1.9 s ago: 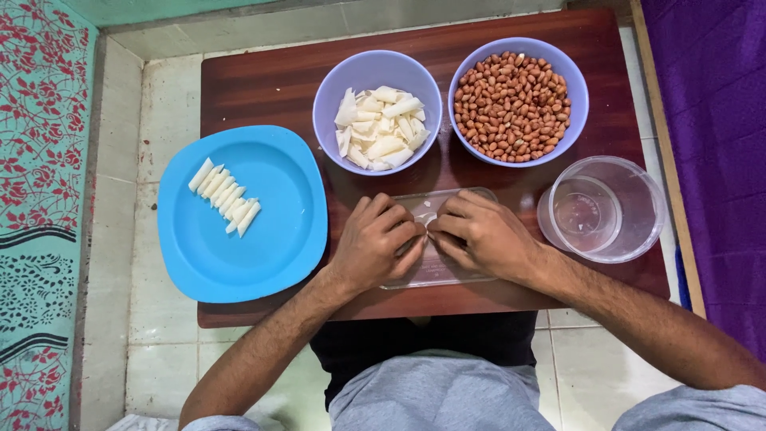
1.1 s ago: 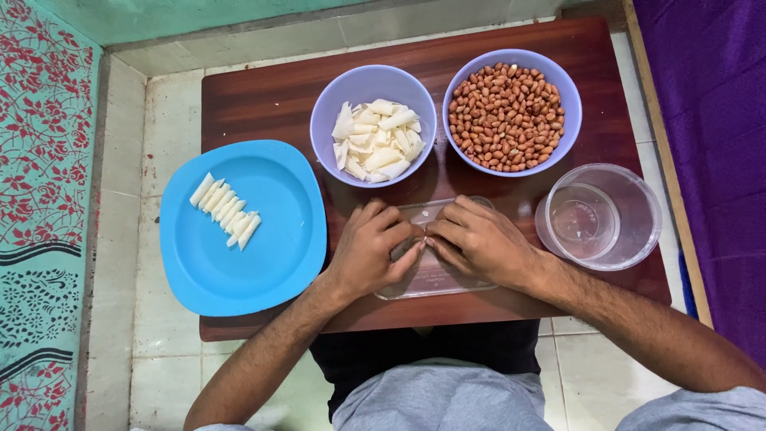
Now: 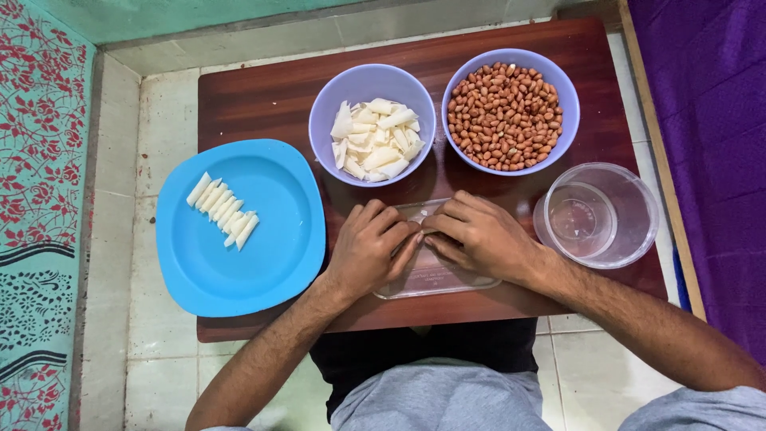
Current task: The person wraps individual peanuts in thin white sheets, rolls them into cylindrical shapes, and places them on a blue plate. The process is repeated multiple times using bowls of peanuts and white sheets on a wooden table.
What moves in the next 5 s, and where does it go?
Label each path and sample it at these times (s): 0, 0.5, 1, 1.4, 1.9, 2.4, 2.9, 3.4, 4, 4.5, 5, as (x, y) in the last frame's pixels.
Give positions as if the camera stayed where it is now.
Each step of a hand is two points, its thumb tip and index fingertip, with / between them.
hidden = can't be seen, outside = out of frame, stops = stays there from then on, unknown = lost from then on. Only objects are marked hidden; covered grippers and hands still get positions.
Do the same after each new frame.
left hand: (417, 235)/(416, 231) (417, 232)/(415, 230) (417, 231)/(414, 230) (416, 234)/(414, 229) (416, 236)/(411, 237) (416, 235)/(411, 234) (416, 234)/(413, 231) (414, 231)/(411, 231) (414, 233)/(415, 222) (407, 226)/(404, 215) (413, 238)/(410, 225)
right hand: (428, 237)/(427, 229) (428, 231)/(430, 228) (426, 231)/(431, 226) (428, 232)/(427, 227) (425, 235)/(428, 234) (427, 228)/(428, 227) (425, 225)/(431, 226) (428, 232)/(427, 226) (421, 229)/(415, 231) (420, 231)/(410, 212) (417, 230)/(412, 219)

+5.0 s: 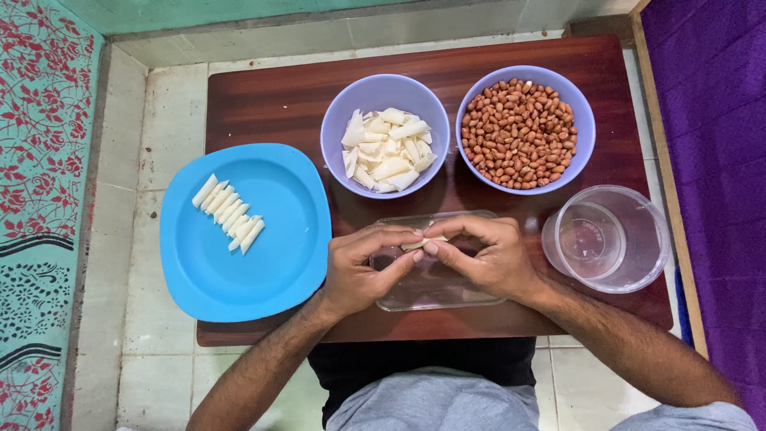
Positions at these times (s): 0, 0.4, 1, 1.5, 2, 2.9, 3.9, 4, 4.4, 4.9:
right hand: (428, 245)/(423, 234) (424, 242)/(421, 235) (427, 242)/(424, 233) (437, 239)/(427, 227) (434, 251)/(430, 238) (440, 255)/(436, 242) (437, 251)/(438, 241) (436, 252)/(437, 241) (438, 252)/(437, 243) (427, 244)/(425, 227)

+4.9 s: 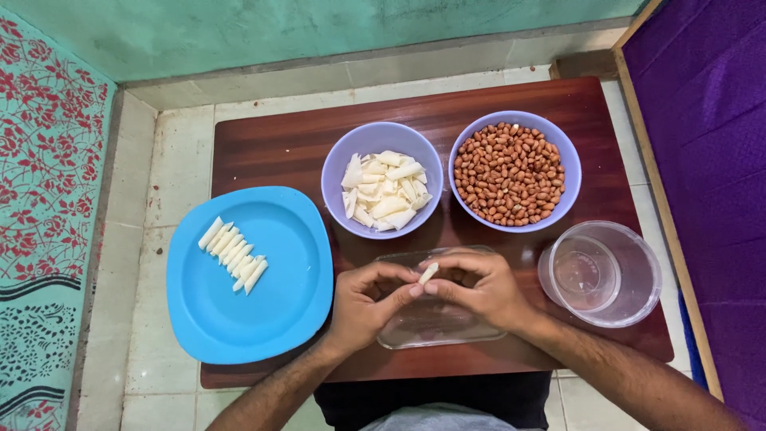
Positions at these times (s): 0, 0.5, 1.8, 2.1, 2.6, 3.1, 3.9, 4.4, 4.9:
white rolled sheet: (429, 273) (420, 272) (220, 280) (225, 269) (236, 267) (241, 264) (238, 264) (242, 262) (234, 274)
white rolled sheet: (247, 273) (247, 273) (247, 273) (247, 273) (247, 272) (249, 271) (254, 266) (257, 267) (231, 287)
left hand: (422, 286)/(417, 275) (416, 287)/(404, 277) (222, 286)/(219, 282) (233, 290)/(220, 285) (258, 286)/(249, 284) (242, 283)/(239, 277) (246, 279)/(242, 280) (249, 277)/(246, 277) (222, 304)/(215, 308)
right hand: (424, 283)/(422, 266) (415, 289)/(408, 276) (239, 271)/(228, 272) (253, 253)/(244, 255) (260, 252)/(252, 253) (262, 250)/(255, 252) (262, 250)/(256, 251) (262, 251)/(257, 250) (256, 260)/(248, 259)

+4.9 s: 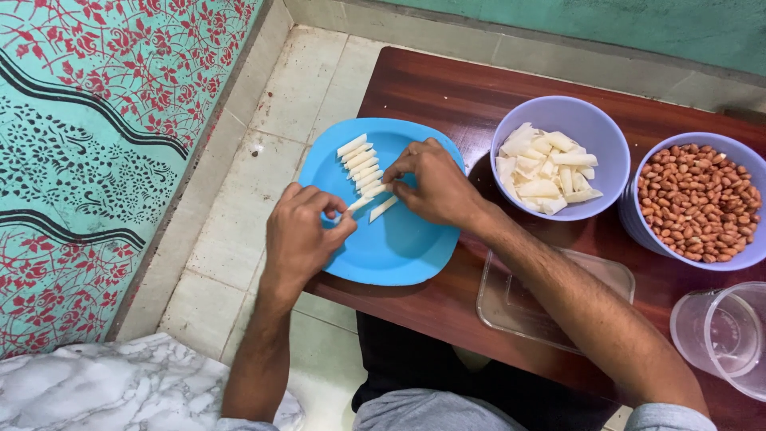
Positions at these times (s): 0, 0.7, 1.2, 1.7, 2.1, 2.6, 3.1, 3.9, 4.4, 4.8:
white rolled sheet: (360, 204) (351, 213) (352, 213) (349, 210) (352, 211) (413, 200) (532, 249) (556, 279) (560, 282) (562, 288)
left hand: (346, 215)/(339, 216) (340, 224)/(334, 226) (338, 224)/(333, 225) (335, 223)/(328, 224) (338, 223)/(333, 223) (389, 212)/(393, 213) (514, 273)/(519, 265) (531, 276)/(527, 272) (533, 278)/(536, 276) (542, 283)/(544, 281)
right hand: (394, 187)/(387, 183) (384, 192)/(376, 189) (387, 190)/(379, 186) (388, 202)/(382, 201) (387, 202)/(380, 197) (401, 215)/(397, 191) (510, 265)/(514, 241) (550, 289)/(563, 286) (560, 285)/(558, 277) (559, 274)/(557, 275)

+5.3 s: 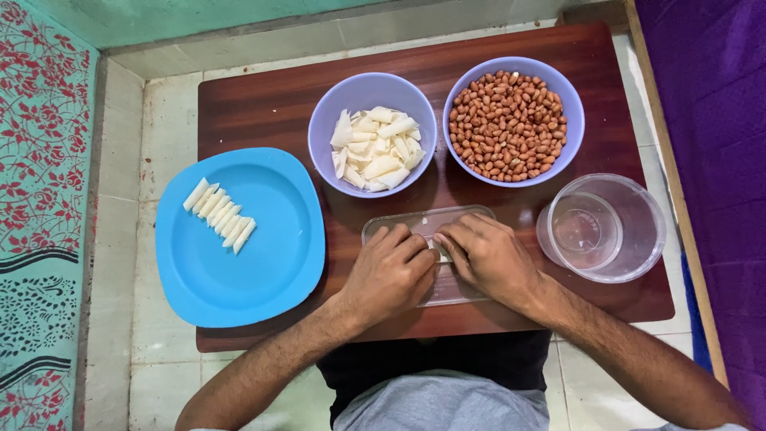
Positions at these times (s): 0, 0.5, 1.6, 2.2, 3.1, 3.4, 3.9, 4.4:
left hand: (434, 263)/(429, 263) (434, 265)/(436, 259) (435, 263)/(430, 264) (434, 263)/(436, 257) (429, 271)/(441, 247) stops
right hand: (439, 237)/(437, 237) (439, 235)/(436, 234) (440, 235)/(438, 232) (450, 267)/(444, 263) (443, 273)/(441, 267) (443, 270)/(435, 257) (443, 272)/(436, 259) (443, 277)/(435, 260)

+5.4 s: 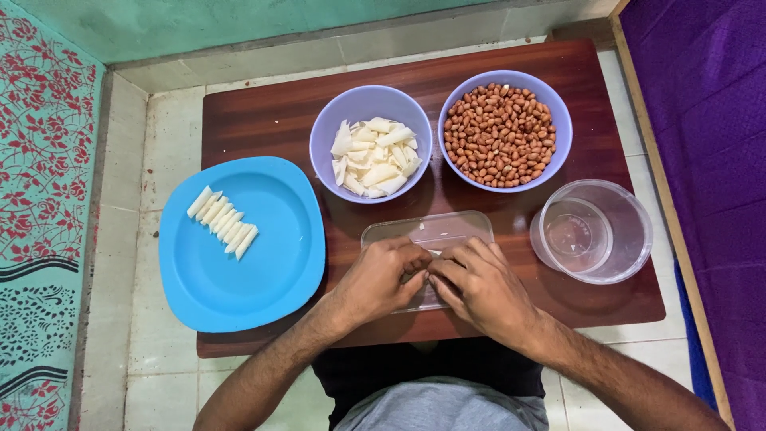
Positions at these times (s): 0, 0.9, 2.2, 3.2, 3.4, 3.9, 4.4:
left hand: (424, 276)/(428, 264) (424, 273)/(422, 270) (421, 269)/(422, 263) (423, 258)/(423, 250) (423, 260)/(419, 258) (423, 256)/(419, 256) (428, 256)/(421, 257)
right hand: (436, 278)/(433, 273) (444, 272)/(437, 270) (441, 269)/(440, 266) (443, 261)/(441, 257) (446, 260)/(441, 255) (448, 259)/(443, 256) (442, 257)/(447, 253)

